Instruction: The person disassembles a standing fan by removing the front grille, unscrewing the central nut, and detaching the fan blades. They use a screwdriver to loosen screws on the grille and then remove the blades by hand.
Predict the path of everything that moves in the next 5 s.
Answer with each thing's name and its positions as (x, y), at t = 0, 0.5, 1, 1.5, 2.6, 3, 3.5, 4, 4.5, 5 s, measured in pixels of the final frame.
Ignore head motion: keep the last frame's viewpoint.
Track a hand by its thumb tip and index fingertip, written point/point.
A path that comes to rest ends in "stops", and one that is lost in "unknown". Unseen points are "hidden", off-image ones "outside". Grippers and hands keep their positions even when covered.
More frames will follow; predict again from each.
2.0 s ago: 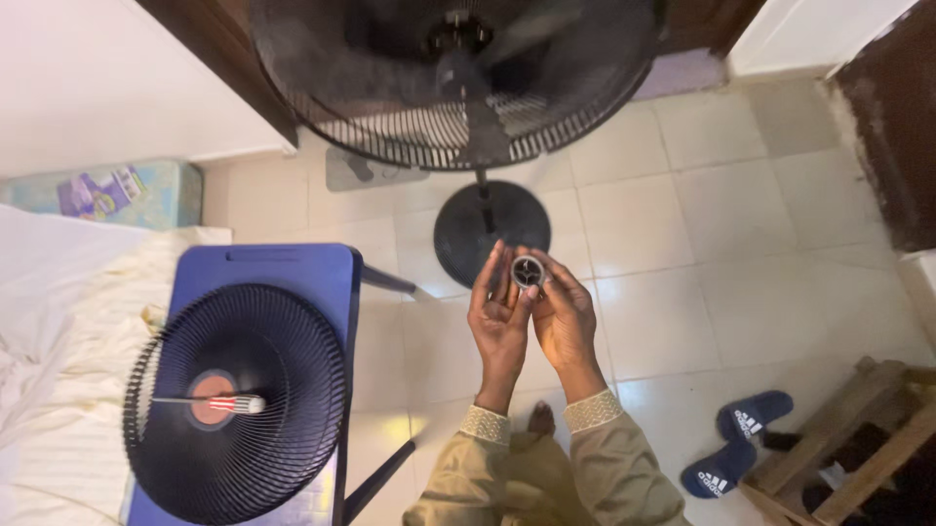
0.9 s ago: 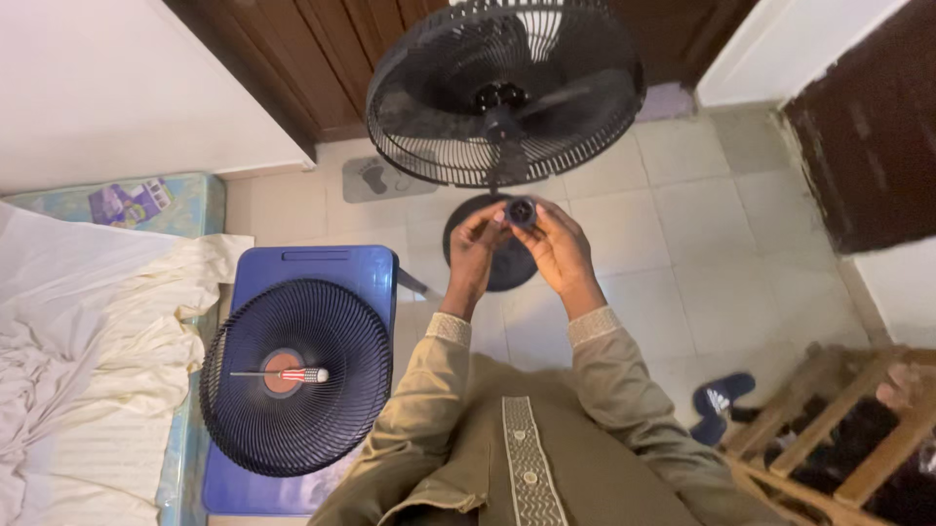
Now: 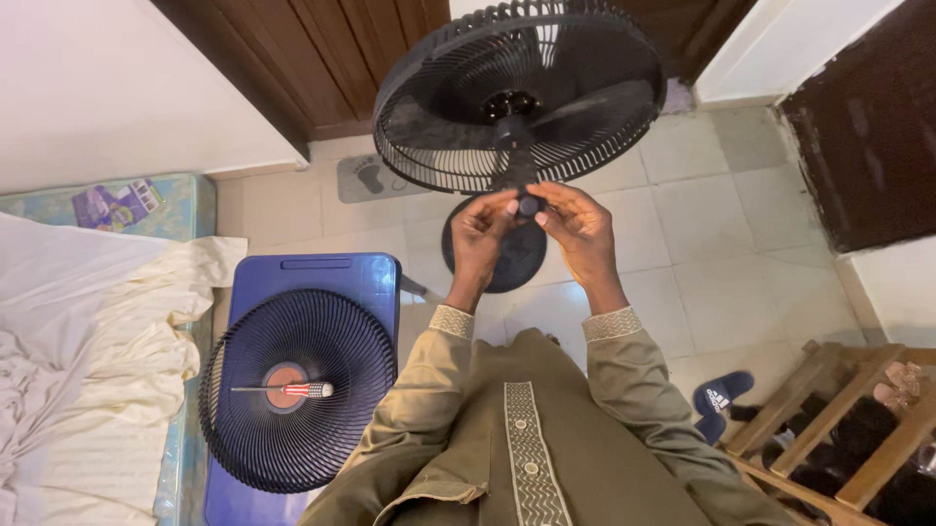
small round black blade nut: (528, 206) (546, 198) (539, 205) (444, 248) (282, 390) (286, 393) (291, 384) stops
screwdriver with flag-pattern handle: (291, 389) (291, 389) (291, 389) (291, 389) (291, 389) (280, 416) (279, 411) (284, 400) (292, 397) (292, 397)
black three-blade fan propeller: (512, 130) (512, 130) (512, 130) (512, 130) (512, 130) (512, 130) (512, 130) (512, 130) (512, 130) (498, 145)
left hand: (514, 204)/(516, 192) (530, 206)/(528, 189) (522, 212)/(521, 198) (438, 257)/(431, 243) (276, 407)/(279, 406) (294, 413)/(284, 420) (307, 404)/(285, 413) (303, 394)/(281, 418) (426, 213)/(414, 203) (445, 167)/(456, 164)
right hand: (537, 215)/(542, 182) (560, 209)/(558, 184) (554, 210)/(550, 192) (462, 244)/(453, 234) (285, 378)/(280, 377) (287, 382)/(282, 381) (291, 381)/(286, 378) (427, 302)/(426, 302) (562, 202)/(559, 200) (534, 149)/(534, 137)

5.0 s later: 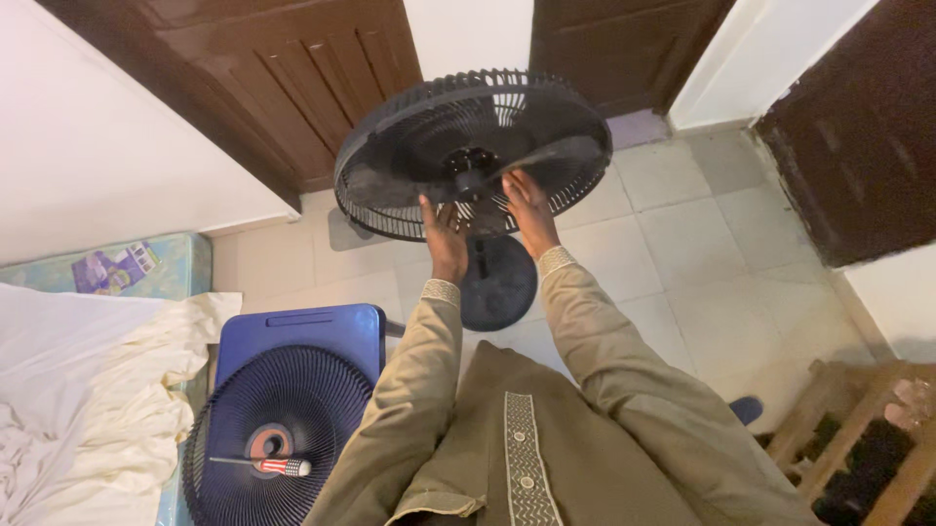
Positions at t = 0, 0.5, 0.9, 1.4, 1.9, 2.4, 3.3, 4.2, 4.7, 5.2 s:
black three-blade fan propeller: (471, 181) (478, 181) (479, 185) (478, 199) (478, 227) (482, 218) (480, 231) (461, 258) (443, 301) (358, 344)
left hand: (422, 203)/(435, 199) (445, 190)/(463, 183) (447, 195)/(465, 187) (443, 213)/(467, 205) (440, 229)/(461, 207) (410, 242)/(448, 235) (437, 234)/(452, 213) (427, 288)/(428, 268) (418, 344)/(413, 315) (346, 369)/(358, 361)
right hand: (508, 184)/(509, 171) (502, 181)/(502, 172) (502, 184)/(504, 177) (504, 195)/(504, 189) (521, 218)/(496, 225) (502, 214)/(513, 205) (514, 223)/(497, 228) (484, 288)/(485, 259) (476, 328)/(472, 298) (387, 329)/(383, 311)

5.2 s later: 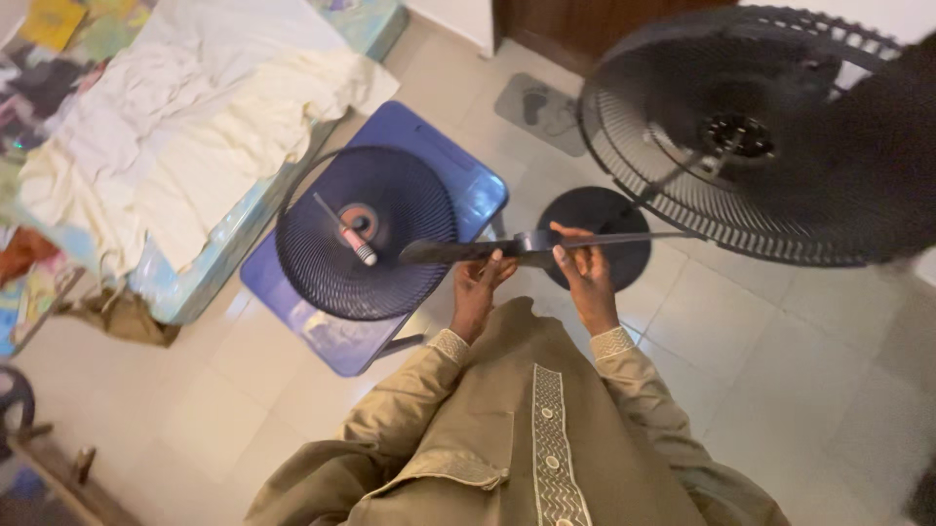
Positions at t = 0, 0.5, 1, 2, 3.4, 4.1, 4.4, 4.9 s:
screwdriver with flag-pattern handle: (350, 235) (350, 235) (362, 245) (365, 271) (431, 185) (724, 216) (735, 203) (728, 196)
black three-blade fan propeller: (532, 245) (435, 240) (396, 205) (377, 222) (360, 213) stops
left hand: (497, 253)/(504, 253) (382, 255)/(397, 261) (366, 240)/(336, 243) (354, 252)/(346, 259) (453, 204)/(431, 186) (700, 213)/(701, 214) (766, 171)/(740, 176) (738, 163)/(737, 183)
right hand: (555, 251)/(560, 232) (431, 248)/(440, 215) (384, 205)/(395, 183) (360, 214)/(369, 194) (422, 186)/(426, 170) (722, 212)/(732, 209) (737, 198)/(736, 198) (744, 195)/(746, 196)

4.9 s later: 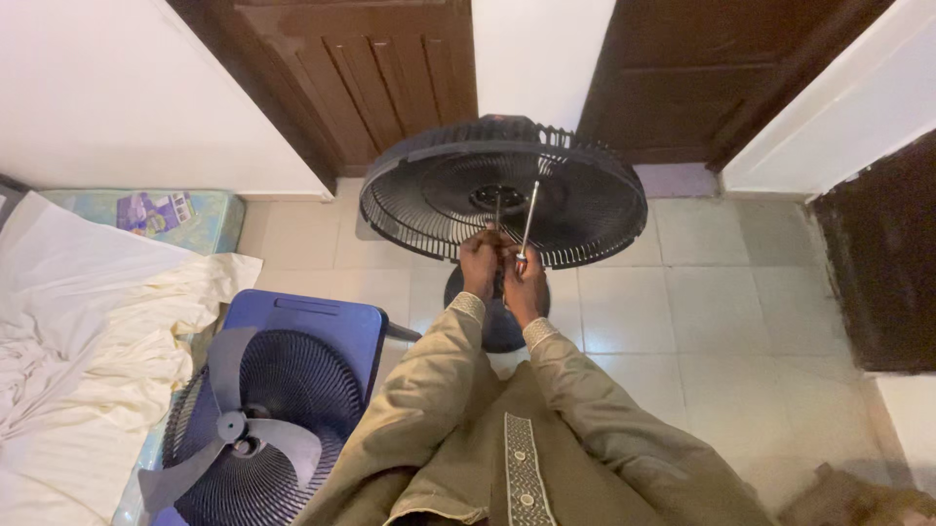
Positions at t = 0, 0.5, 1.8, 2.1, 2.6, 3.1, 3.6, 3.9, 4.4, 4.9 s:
screwdriver with flag-pattern handle: (525, 238) (536, 243) (513, 268) (505, 263) stops
left hand: (490, 229)/(502, 243) (501, 227)/(511, 237) (497, 224)/(504, 230) (496, 221)/(502, 233) (497, 222)/(506, 224) (498, 223)/(505, 220) (497, 219)/(504, 223) (499, 219)/(505, 232) stops
right hand: (507, 252)/(512, 250) (515, 248)/(520, 248) (504, 280)/(510, 261) (498, 269)/(498, 253) (497, 263)/(497, 246) (496, 260)/(495, 244) (495, 262)/(491, 248) (495, 261)/(492, 246) (498, 255)/(489, 242) (510, 248)/(490, 238)

